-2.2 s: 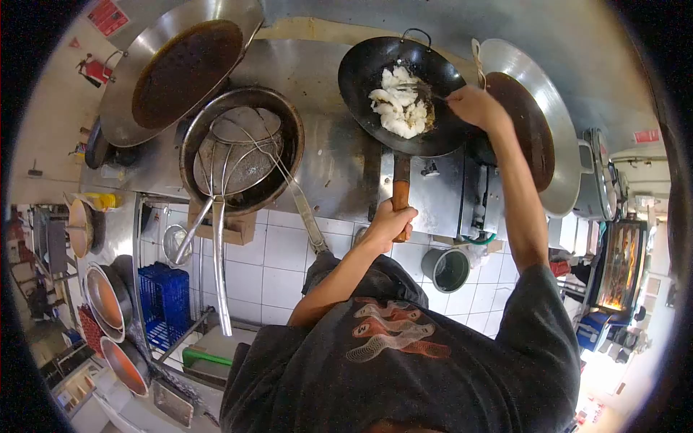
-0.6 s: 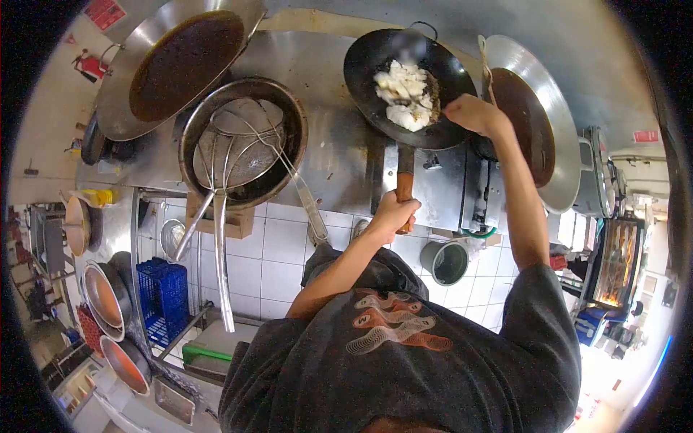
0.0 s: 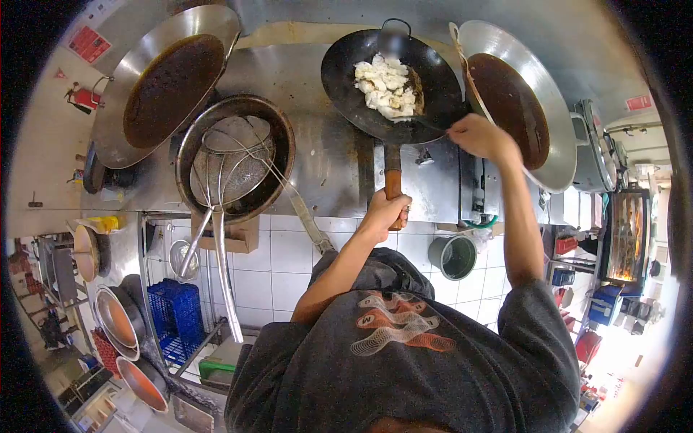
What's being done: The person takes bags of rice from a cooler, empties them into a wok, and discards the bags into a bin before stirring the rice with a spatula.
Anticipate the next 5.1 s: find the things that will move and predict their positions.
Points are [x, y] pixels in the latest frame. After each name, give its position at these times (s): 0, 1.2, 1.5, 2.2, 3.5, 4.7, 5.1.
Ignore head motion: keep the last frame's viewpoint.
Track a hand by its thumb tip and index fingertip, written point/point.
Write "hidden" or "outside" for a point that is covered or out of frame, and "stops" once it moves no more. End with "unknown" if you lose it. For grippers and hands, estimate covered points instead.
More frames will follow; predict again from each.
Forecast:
slotted metal spatula: [424, 122] [413, 96] [411, 93] [400, 82] [434, 129] [428, 99] [410, 85]
right hand: [458, 128]/[458, 133] [446, 97]/[452, 98] [441, 95]/[449, 94] [428, 98]/[431, 93] [461, 141]/[460, 138] [446, 122]/[449, 124] [430, 110]/[429, 108]

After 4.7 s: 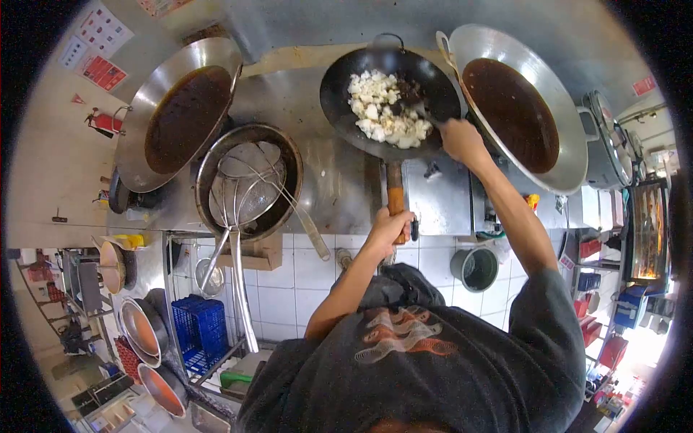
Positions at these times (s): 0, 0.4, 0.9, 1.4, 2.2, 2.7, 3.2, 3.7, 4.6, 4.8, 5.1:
slotted metal spatula: [422, 114] [406, 101] [438, 135] [411, 126] [401, 119] [406, 113] [415, 132] [392, 123] [439, 135] [402, 121] [387, 114]
right hand: [442, 135]/[446, 137] [427, 124]/[427, 122] [467, 147]/[465, 143] [437, 137]/[439, 134] [421, 134]/[422, 133] [419, 128]/[423, 130] [437, 136]/[435, 136] [417, 138]/[420, 139] [467, 147]/[463, 140] [429, 136]/[425, 127] [407, 135]/[406, 129]

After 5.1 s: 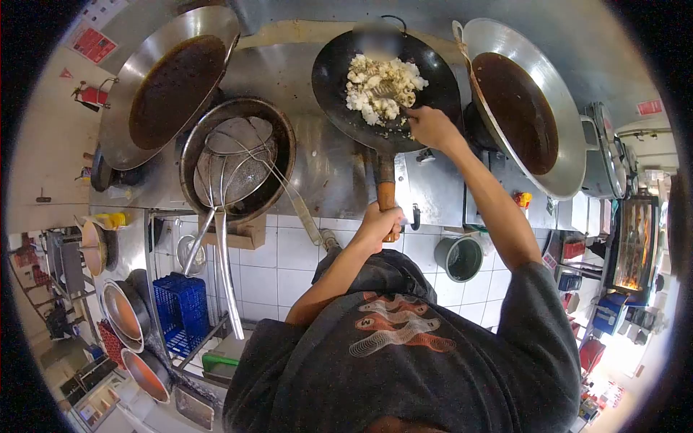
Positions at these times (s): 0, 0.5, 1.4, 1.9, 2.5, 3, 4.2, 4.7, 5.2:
black wok with wooden handle: [387, 91] [387, 90] [389, 90] [393, 90] [395, 88] [396, 89] [406, 58] stops
slotted metal spatula: [393, 97] [416, 110] [409, 127] [403, 120] [385, 119] [379, 134] [402, 119] [404, 109] [398, 106]
black stove knob: [416, 218] [416, 218] [416, 218] [416, 218] [416, 218] [416, 218] [404, 228] [395, 231] hidden
left hand: [402, 214]/[396, 212] [401, 215]/[395, 213] [394, 218]/[389, 215] [393, 213]/[388, 212] [390, 214]/[386, 215] [387, 213]/[383, 213] [394, 229]/[396, 233] [376, 228]/[377, 228] [383, 234]/[375, 230]
right hand: [412, 122]/[410, 115] [439, 130]/[440, 128] [436, 147]/[436, 145] [434, 149]/[435, 138] [415, 137]/[417, 128] [398, 153]/[394, 140] [443, 152]/[444, 134] [446, 144]/[444, 126] [437, 142]/[436, 123]

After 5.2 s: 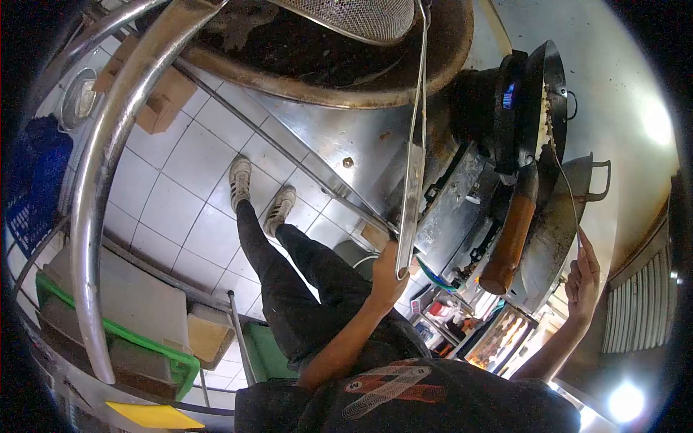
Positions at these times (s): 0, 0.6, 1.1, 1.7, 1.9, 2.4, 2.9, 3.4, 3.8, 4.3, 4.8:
black wok with wooden handle: [545, 110] [545, 110] [545, 110] [514, 115] stops
slotted metal spatula: [564, 175] [557, 174] [556, 179] [577, 230] [571, 225] [569, 186] [563, 161] [562, 154] [600, 186] [565, 171] [583, 181]
cooked white rice: [545, 121] [545, 121] [545, 121] [545, 121] [545, 121] [555, 138] [531, 119] [523, 119] [556, 151] [538, 138] [546, 143]
left hand: [403, 259]/[400, 249] [408, 256]/[402, 253] [407, 257]/[403, 250] [527, 226]/[512, 246] [548, 254]/[526, 257] [535, 298]/[531, 290] [527, 292]/[524, 283] stops
right hand: [579, 253]/[581, 232] [576, 252]/[574, 233] [574, 253]/[573, 235] [583, 281]/[578, 266] [576, 260]/[568, 249] [563, 224]/[558, 213] [559, 186]/[554, 175] [554, 184]/[548, 177] [592, 219]/[588, 208] [558, 213]/[551, 199] [579, 212]/[573, 199]

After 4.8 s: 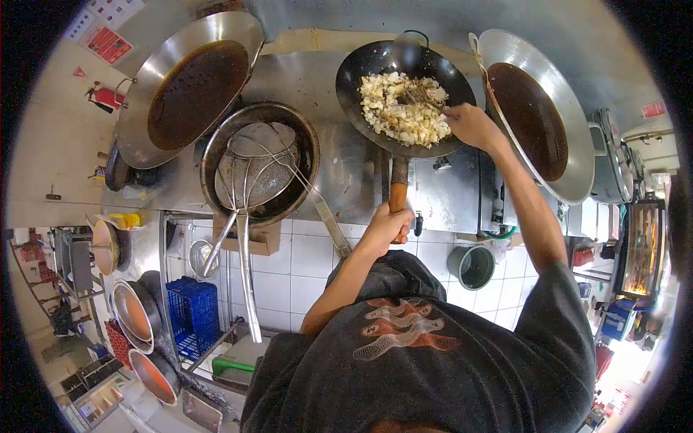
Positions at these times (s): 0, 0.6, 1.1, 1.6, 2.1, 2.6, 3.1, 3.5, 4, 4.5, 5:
slotted metal spatula: [427, 103] [409, 111] [429, 118] [441, 126] [434, 109] [440, 107] [431, 114] [434, 111] [418, 126] [421, 100] [432, 124]
cooked white rice: [404, 108] [405, 108] [402, 108] [400, 107] [400, 104] [394, 101] [396, 101] [397, 104] [394, 96] [399, 102] [403, 99]
right hand: [445, 122]/[443, 115] [430, 137]/[427, 131] [452, 141]/[451, 134] [469, 138]/[466, 132] [464, 118]/[462, 113] [468, 126]/[465, 116] [456, 135]/[456, 135] [457, 128]/[459, 129] [444, 149]/[441, 141] [441, 116]/[439, 114] [457, 132]/[452, 128]

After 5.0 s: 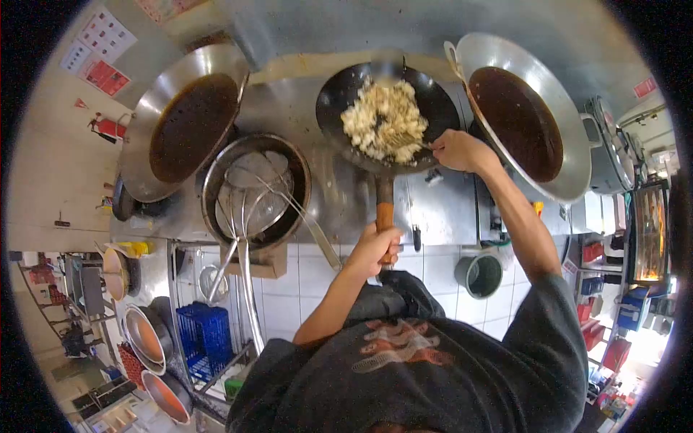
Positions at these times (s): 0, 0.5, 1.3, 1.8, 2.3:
slotted metal spatula: [410, 142] [398, 122] [411, 116] [395, 115] [418, 138]
right hand: [435, 147]/[432, 144] [419, 142]/[414, 139] [428, 131]/[425, 127] [430, 133]/[427, 124] [448, 152]/[445, 148]

